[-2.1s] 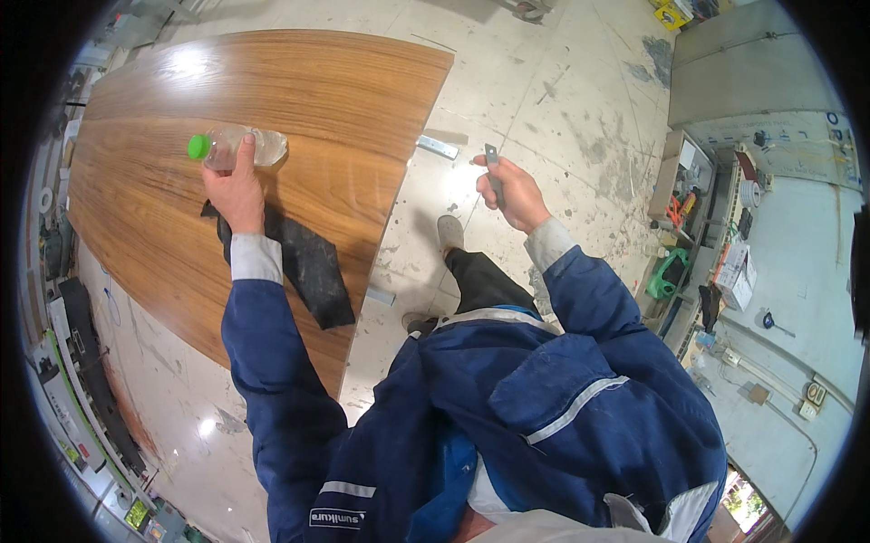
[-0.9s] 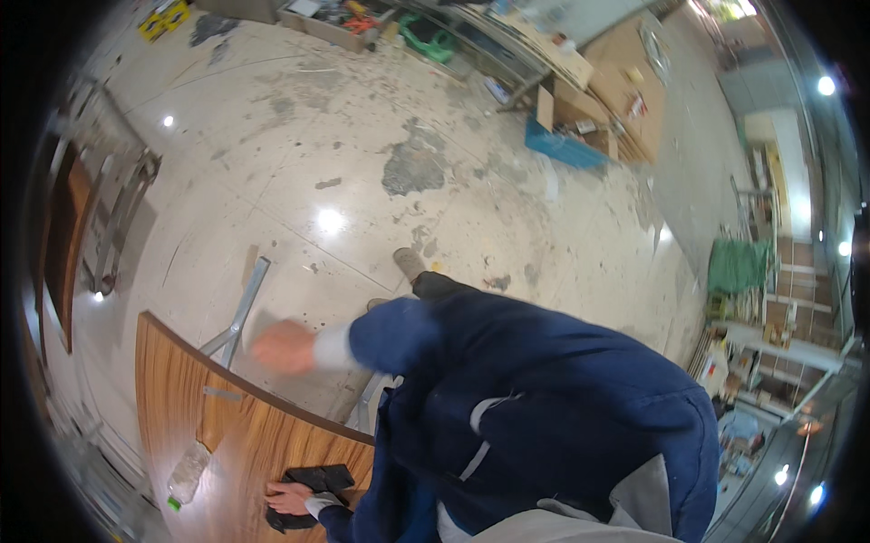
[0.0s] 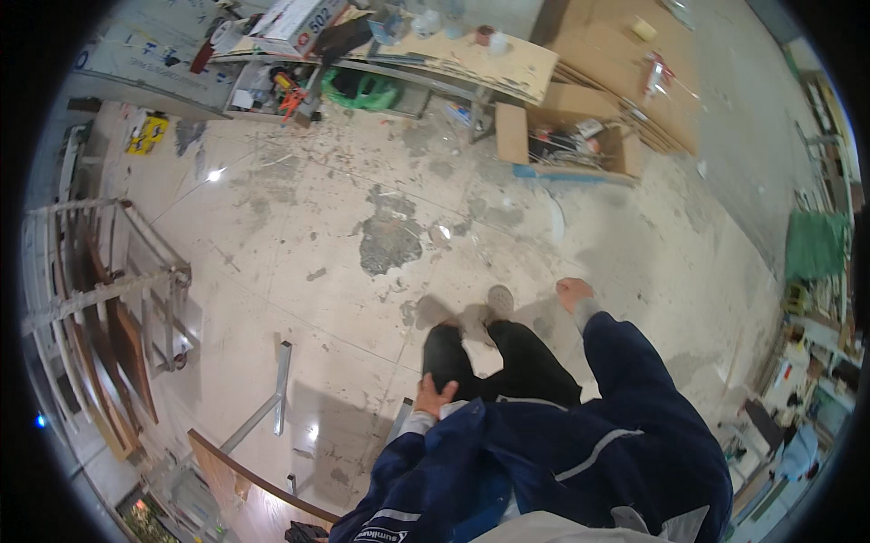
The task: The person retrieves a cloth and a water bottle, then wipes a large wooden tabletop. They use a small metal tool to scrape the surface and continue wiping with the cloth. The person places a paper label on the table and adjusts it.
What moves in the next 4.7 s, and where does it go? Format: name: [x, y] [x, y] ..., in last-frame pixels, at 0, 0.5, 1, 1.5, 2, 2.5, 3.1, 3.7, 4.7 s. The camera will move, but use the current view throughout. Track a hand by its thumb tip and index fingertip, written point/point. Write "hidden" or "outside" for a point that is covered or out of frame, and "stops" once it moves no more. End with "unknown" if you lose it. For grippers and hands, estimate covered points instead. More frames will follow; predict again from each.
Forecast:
white printed paper label: [556, 217] [556, 217] [535, 223] [511, 229] [441, 218] [286, 100] outside [266, 10] hidden
blue tape dispenser with brown tape roll: [387, 27] [387, 27] [387, 27] [387, 27] [387, 27] [387, 27] [379, 19] outside hidden
left hand: [456, 385]/[425, 373] [488, 301]/[453, 285] [491, 300]/[461, 285] [499, 299]/[469, 290] [465, 222]/[458, 226] [285, 122]/[286, 122] [272, 13]/[275, 15] [277, 19]/[275, 23] [402, 211]/[419, 218]
right hand: [559, 285]/[558, 287] [552, 262]/[559, 255] [543, 217]/[549, 210] [524, 240]/[526, 224] [470, 238]/[459, 217] [373, 81]/[380, 65] [387, 30]/[396, 33] [285, 2]/outside [308, 103]/[311, 89]

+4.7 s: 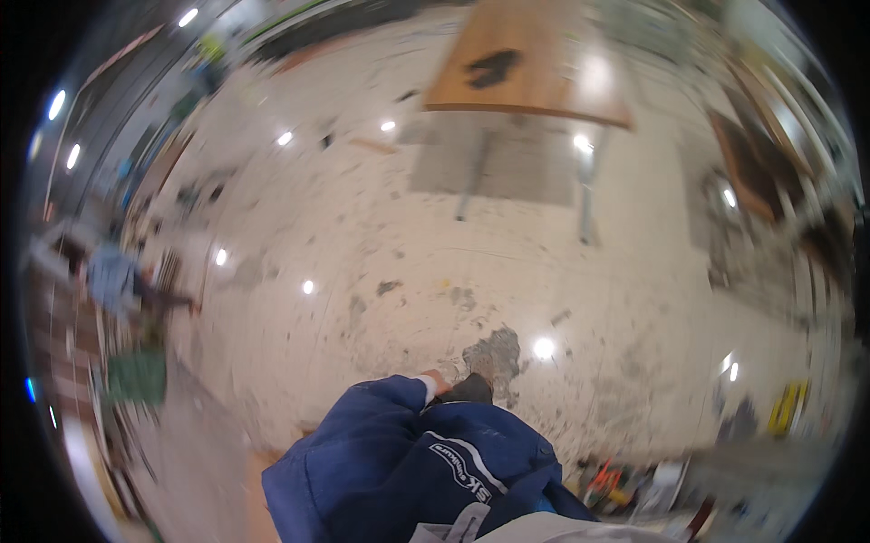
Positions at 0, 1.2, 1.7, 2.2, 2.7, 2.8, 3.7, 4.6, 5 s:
small metal scraper blade: hidden hidden hidden [561, 106] [573, 121] [571, 126] [574, 114] hidden hidden
left hand: [449, 391]/[440, 386] [438, 338]/[439, 349] [429, 353]/[432, 365] [339, 168]/[332, 171] [481, 70]/[465, 57] [496, 65]/[481, 54] unknown
right hand: [551, 479]/[552, 491] [499, 228]/[504, 225] [447, 192]/[459, 197] [549, 114]/[557, 121] [571, 124]/[587, 134] [570, 127]/[587, 138] [577, 132]/[574, 120] [511, 138]/[516, 123] [502, 127]/[508, 120]

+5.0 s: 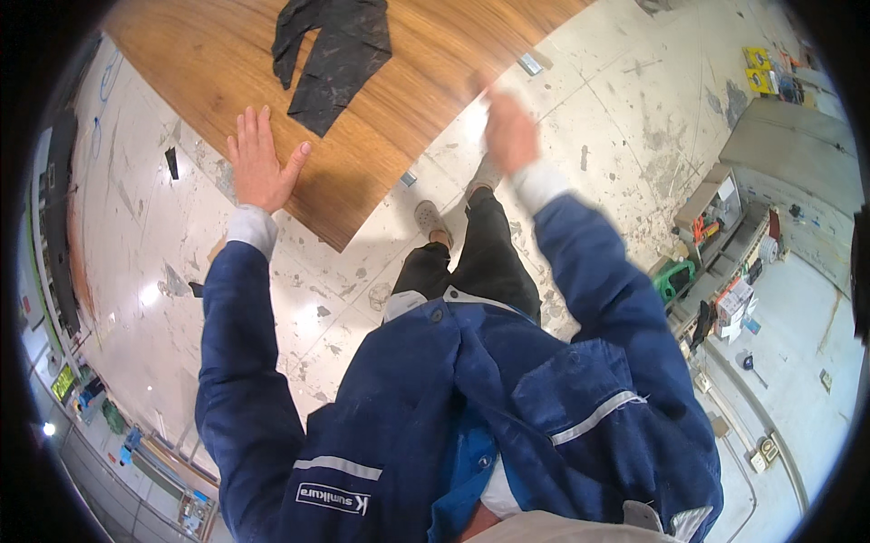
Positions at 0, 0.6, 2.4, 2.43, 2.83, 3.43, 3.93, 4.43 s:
black cloth: [334, 49] [334, 49] [334, 49] [334, 49] [334, 49] [481, 5] outside [376, 82]
small metal scraper blade: hidden hidden [360, 259] [370, 255] [489, 212] [607, 177] [643, 115] hidden
left hand: [306, 140]/[265, 105] [317, 156]/[284, 125] [334, 230]/[347, 218] [338, 230]/[348, 218] [324, 238]/[288, 215] [506, 50]/[502, 5] [597, 5]/outside [410, 139]/[369, 100]
right hand: [494, 114]/[481, 87] [398, 269]/[370, 261] [410, 262]/[376, 255] [420, 247]/[389, 233] [459, 207]/[436, 192] [599, 187]/[598, 172] [632, 133]/[630, 119] [562, 28]/[552, 17]

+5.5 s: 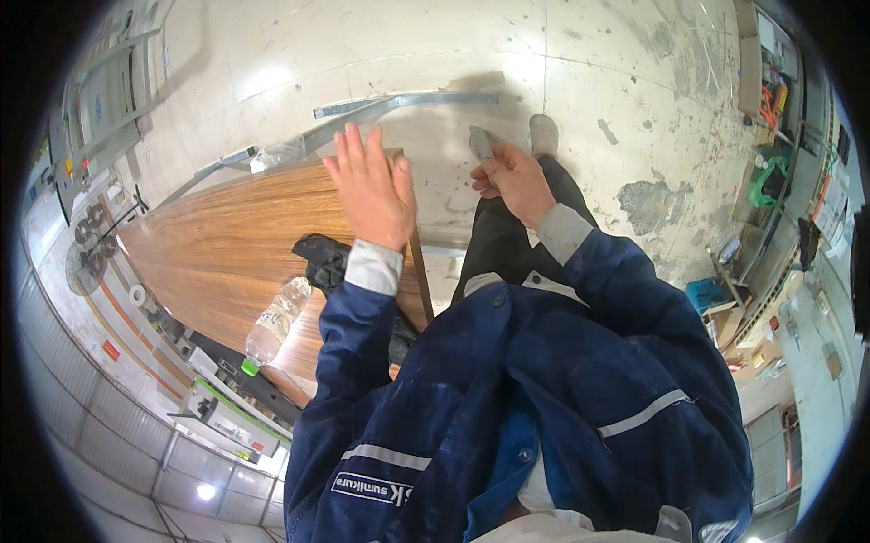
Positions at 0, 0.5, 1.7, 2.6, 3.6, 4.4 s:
black cloth: [330, 265] [330, 265] [363, 281] [448, 384] [312, 378] hidden
small metal scraper blade: [481, 145] [423, 130] [498, 312] [561, 359] [483, 407] [452, 396]
left hand: [408, 165]/[384, 137] [461, 299]/[424, 284] [384, 302]/[338, 297] [457, 386]/[441, 376] [355, 370]/[345, 366] [469, 400]/[463, 380]
right hand: [486, 160]/[478, 158] [433, 135]/[436, 134] [512, 321]/[494, 310] [561, 366]/[562, 353] [480, 413]/[482, 406] [454, 402]/[449, 392]

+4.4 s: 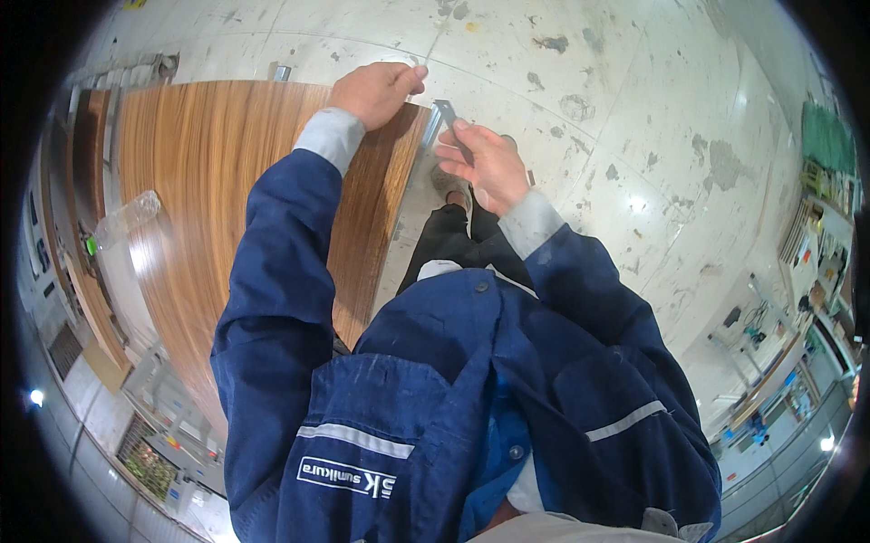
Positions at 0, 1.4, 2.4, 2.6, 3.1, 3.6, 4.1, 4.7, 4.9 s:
black cloth: hidden hidden [310, 368] [315, 374] [317, 372] [318, 369] [318, 365] [313, 400] [319, 424]
small metal scraper blade: [453, 126] [438, 99] hidden hidden hidden hidden hidden hidden hidden
left hand: [428, 74]/[413, 92] [431, 82]/[405, 73] [297, 360]/[272, 358] [298, 366]/[274, 363] unknown
right hand: [462, 124]/[449, 133] [449, 106]/[442, 112] [415, 276]/[382, 277] [437, 156]/[412, 138] [442, 174]/[410, 151] [402, 317]/[379, 314] [399, 336]/[383, 330] [377, 372]/[356, 365] [386, 325]/[369, 311]

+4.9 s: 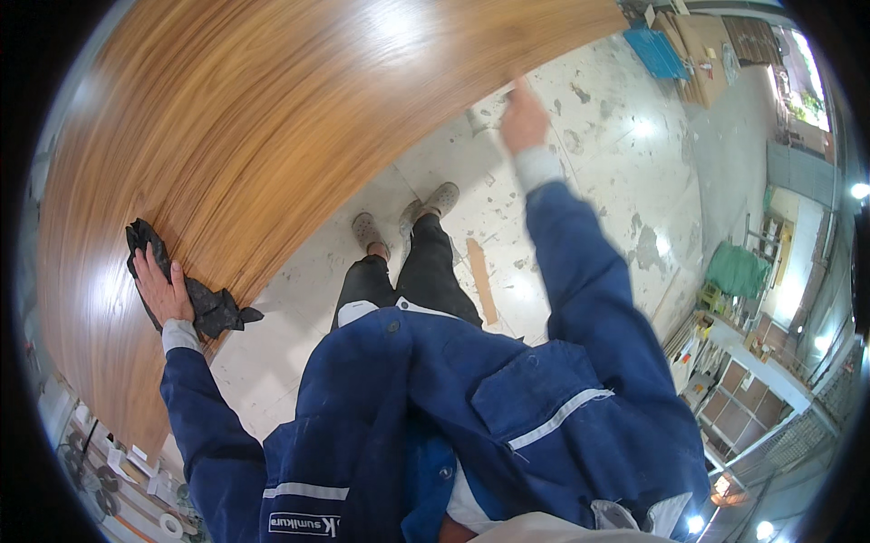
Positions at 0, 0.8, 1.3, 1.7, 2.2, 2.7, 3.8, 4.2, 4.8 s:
black cloth: [185, 291] [273, 235] [543, 34] [566, 33] [250, 253] [204, 281] [174, 330] [177, 330] [178, 319]
small metal scraper blade: hidden hidden [535, 239] [601, 148] hidden hidden hidden [374, 185] hidden
left hand: [176, 256]/[148, 238] [289, 244]/[274, 196] [548, 51]/[573, 36] [571, 53]/[592, 37] [236, 235]/[206, 220] [181, 264]/[156, 251] [155, 325]/[131, 309] [158, 320]/[134, 304] [158, 316]/[136, 300]
right hand: [490, 111]/[490, 84] [400, 237]/[386, 213] [534, 244]/[535, 232] [598, 153]/[599, 143] [535, 80]/[528, 54] [502, 103]/[495, 78] [331, 250]/[315, 220] [355, 214]/[345, 184] [344, 215]/[348, 188]

